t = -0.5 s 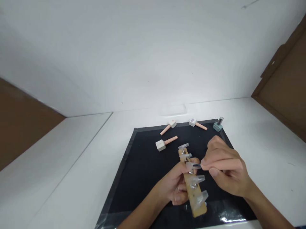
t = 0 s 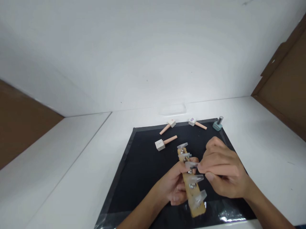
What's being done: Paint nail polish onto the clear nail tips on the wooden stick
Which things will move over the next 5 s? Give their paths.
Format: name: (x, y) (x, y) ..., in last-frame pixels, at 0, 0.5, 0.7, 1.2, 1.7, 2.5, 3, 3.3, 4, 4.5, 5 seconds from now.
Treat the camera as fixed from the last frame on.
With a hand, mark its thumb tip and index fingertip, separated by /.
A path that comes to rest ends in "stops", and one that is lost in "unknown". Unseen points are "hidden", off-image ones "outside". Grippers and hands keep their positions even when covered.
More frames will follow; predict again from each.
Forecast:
nail polish brush with peach handle: (217, 170) (217, 172) (219, 169) (219, 168) (224, 164) (220, 155) (222, 152) (222, 152) (217, 165) (222, 163) (222, 155)
left hand: (192, 165)/(191, 175) (191, 165)/(192, 174) (191, 166)/(191, 175) (191, 165)/(189, 173) (201, 179)/(193, 180) (198, 183)/(192, 179) (202, 183)/(193, 179) (197, 175)/(191, 178) (191, 172)/(187, 176) (192, 173)/(187, 176) (193, 176)/(189, 178)
right hand: (205, 168)/(198, 185) (203, 169)/(196, 184) (205, 168)/(202, 185) (207, 164)/(205, 179) (218, 169)/(217, 182) (206, 157)/(218, 171) (209, 152)/(219, 168) (212, 154)/(217, 169) (212, 163)/(211, 175) (213, 167)/(211, 178) (211, 162)/(211, 172)

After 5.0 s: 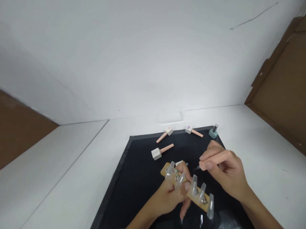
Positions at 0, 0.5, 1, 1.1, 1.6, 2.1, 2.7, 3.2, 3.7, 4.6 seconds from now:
wooden stick with clear nail tips: (187, 188) (185, 189) (183, 189) (181, 188) (185, 188) stops
nail polish brush with peach handle: (214, 160) (211, 169) (213, 165) (216, 162) (215, 166) (214, 163) (212, 163) (210, 165) (210, 168) (209, 160)
left hand: (190, 183)/(186, 185) (186, 183)/(184, 185) (188, 185)/(184, 188) (188, 184)/(184, 188) (194, 190)/(187, 189) (192, 186)/(190, 189) (193, 186)/(188, 190) (193, 190)/(188, 189) (192, 186)/(184, 188) (188, 184)/(183, 186)
right hand: (205, 167)/(205, 177) (205, 173)/(204, 183) (207, 166)/(205, 175) (211, 167)/(208, 176) (208, 173)/(210, 183) (205, 169)/(206, 180) (200, 169)/(206, 181) (200, 170)/(205, 181) (203, 170)/(205, 180) (203, 164)/(202, 175)

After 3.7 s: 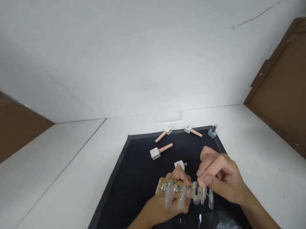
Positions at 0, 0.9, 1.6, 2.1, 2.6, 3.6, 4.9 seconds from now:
wooden stick with clear nail tips: (184, 191) (184, 189) (185, 187) (185, 185) (184, 186) (176, 178) (187, 188)
nail polish brush with peach handle: (211, 171) (210, 162) (209, 174) (209, 174) (210, 172) (210, 155) (223, 146)
left hand: (192, 188)/(183, 190) (188, 186)/(183, 188) (192, 182)/(184, 187) (195, 182)/(186, 186) (190, 182)/(185, 186) (182, 168)/(178, 172) (184, 190)/(182, 189)
right hand: (205, 173)/(206, 183) (204, 167)/(203, 178) (201, 175)/(206, 187) (197, 175)/(206, 187) (202, 173)/(205, 185) (196, 160)/(195, 153) (211, 147)/(205, 142)

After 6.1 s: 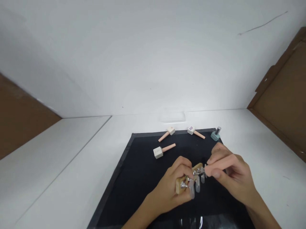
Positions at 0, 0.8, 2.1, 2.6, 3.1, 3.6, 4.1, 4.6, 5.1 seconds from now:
wooden stick with clear nail tips: (191, 178) (193, 178) (192, 178) (192, 178) (198, 187) (198, 188) (197, 192) (196, 196) (195, 196)
nail polish brush with peach handle: (220, 165) (213, 175) (214, 174) (215, 174) (214, 170) (213, 171) (213, 173) (217, 171) (219, 164)
left hand: (193, 182)/(193, 182) (194, 184)/(195, 181) (195, 183)/(193, 181) (196, 181)/(191, 181) (193, 179)/(192, 181) (194, 178)/(193, 182) (195, 175)/(192, 181) (193, 179)/(192, 181) (190, 180)/(189, 183)
right hand: (211, 175)/(209, 180) (201, 174)/(208, 184) (201, 175)/(210, 184) (202, 176)/(209, 185) (209, 174)/(205, 180) (207, 174)/(204, 181) (211, 178)/(203, 180) (211, 175)/(204, 178) (205, 167)/(209, 177)

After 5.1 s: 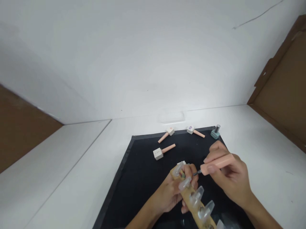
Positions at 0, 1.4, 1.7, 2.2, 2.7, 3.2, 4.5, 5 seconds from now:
wooden stick with clear nail tips: (192, 200) (196, 166) (196, 171) (202, 179) (209, 198) (207, 208) (209, 216) (211, 218)
nail polish brush with peach handle: (216, 164) (218, 150) (221, 149) (235, 138) (222, 142) (216, 167) (215, 176) (215, 164)
left hand: (186, 183)/(186, 186) (180, 165)/(174, 163) (178, 162)/(176, 164) (183, 165)/(184, 170) (191, 167)/(192, 176) (193, 177)/(195, 185) (200, 183)/(202, 192) (201, 186)/(202, 196)
right hand: (202, 168)/(205, 179) (209, 151)/(206, 151) (212, 145)/(210, 147) (223, 135)/(221, 136) (217, 140)/(209, 144) (214, 168)/(205, 177) (213, 176)/(209, 192) (207, 163)/(214, 182)

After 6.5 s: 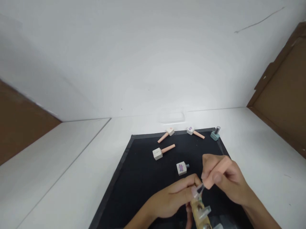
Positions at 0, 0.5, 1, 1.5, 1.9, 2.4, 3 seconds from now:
wooden stick with clear nail tips: (203, 218) (201, 216) (197, 211) (193, 215) (194, 215) (198, 220) (200, 181)
nail polish brush with peach handle: (217, 174) (221, 176) (222, 175) (220, 174) (219, 179) (222, 170) (211, 170)
left hand: (198, 187)/(198, 194) (199, 189)/(200, 196) (197, 185)/(196, 193) (193, 188)/(190, 196) (193, 188)/(191, 196) (196, 190)/(192, 199) (184, 168)/(185, 177)
right hand: (213, 180)/(212, 193) (217, 181)/(207, 196) (218, 185)/(201, 197) (218, 176)/(208, 192) (216, 182)/(205, 195) (216, 167)/(214, 184) (203, 169)/(196, 182)

